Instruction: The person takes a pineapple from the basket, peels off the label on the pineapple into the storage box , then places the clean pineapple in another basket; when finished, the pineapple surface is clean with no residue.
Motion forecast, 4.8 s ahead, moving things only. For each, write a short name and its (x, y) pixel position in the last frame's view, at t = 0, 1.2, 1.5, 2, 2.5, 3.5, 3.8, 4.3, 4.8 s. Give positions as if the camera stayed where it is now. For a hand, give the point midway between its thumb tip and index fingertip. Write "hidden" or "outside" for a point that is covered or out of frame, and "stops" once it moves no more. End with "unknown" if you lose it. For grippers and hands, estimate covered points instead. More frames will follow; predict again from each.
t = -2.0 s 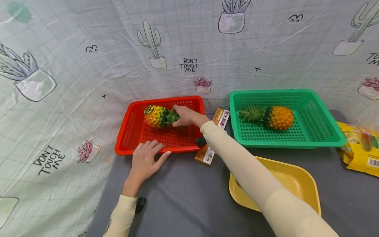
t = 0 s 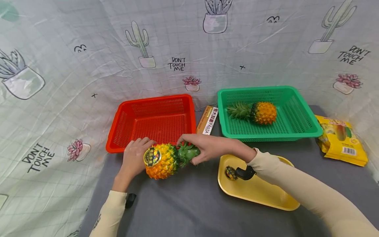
small yellow-orange pineapple: (168, 159) (176, 181) stops
round black and yellow label: (152, 157) (161, 182) stops
left hand: (155, 149) (157, 148) (157, 148) (157, 148) (156, 149) (168, 182) (171, 184) stops
right hand: (183, 155) (189, 176) (189, 177) (190, 178) (189, 178) (189, 178) (190, 177) (187, 180) (186, 177)

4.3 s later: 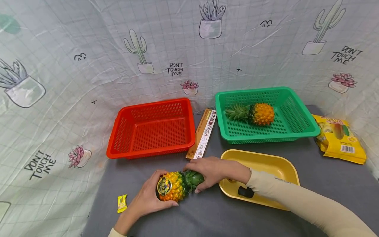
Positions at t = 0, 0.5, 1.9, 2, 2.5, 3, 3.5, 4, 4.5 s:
round black and yellow label: (164, 186) (164, 186) (164, 185) (164, 185) (164, 186) (165, 182) (182, 172) (206, 166) (218, 166)
right hand: (188, 182) (187, 180) (169, 180) (168, 180) (167, 180) (169, 178) (184, 167) (206, 161) (218, 162)

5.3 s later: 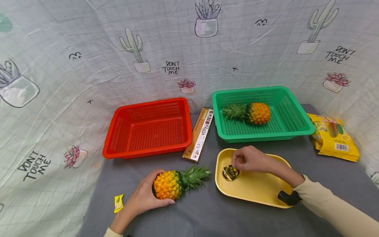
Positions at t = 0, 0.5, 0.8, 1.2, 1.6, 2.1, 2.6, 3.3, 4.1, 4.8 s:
round black and yellow label: (233, 171) (237, 175) stops
right hand: (234, 167) (238, 170) (239, 171) (237, 170) (229, 166) (211, 159) (191, 161) (174, 172) (176, 185) (177, 186)

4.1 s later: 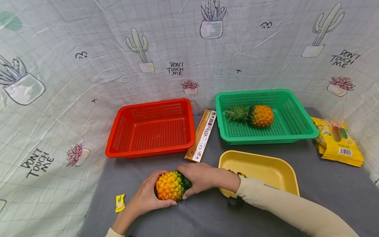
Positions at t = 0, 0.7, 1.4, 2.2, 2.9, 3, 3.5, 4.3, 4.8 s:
small yellow-orange pineapple: (174, 185) (174, 186) (174, 187) (174, 187) (173, 190) (172, 192) (183, 170) (232, 116) (240, 117)
left hand: (171, 188) (166, 183) (154, 150) stops
right hand: (177, 186) (179, 187) (180, 187) (179, 187) (178, 188) (178, 189) (188, 167) (236, 118) (245, 119)

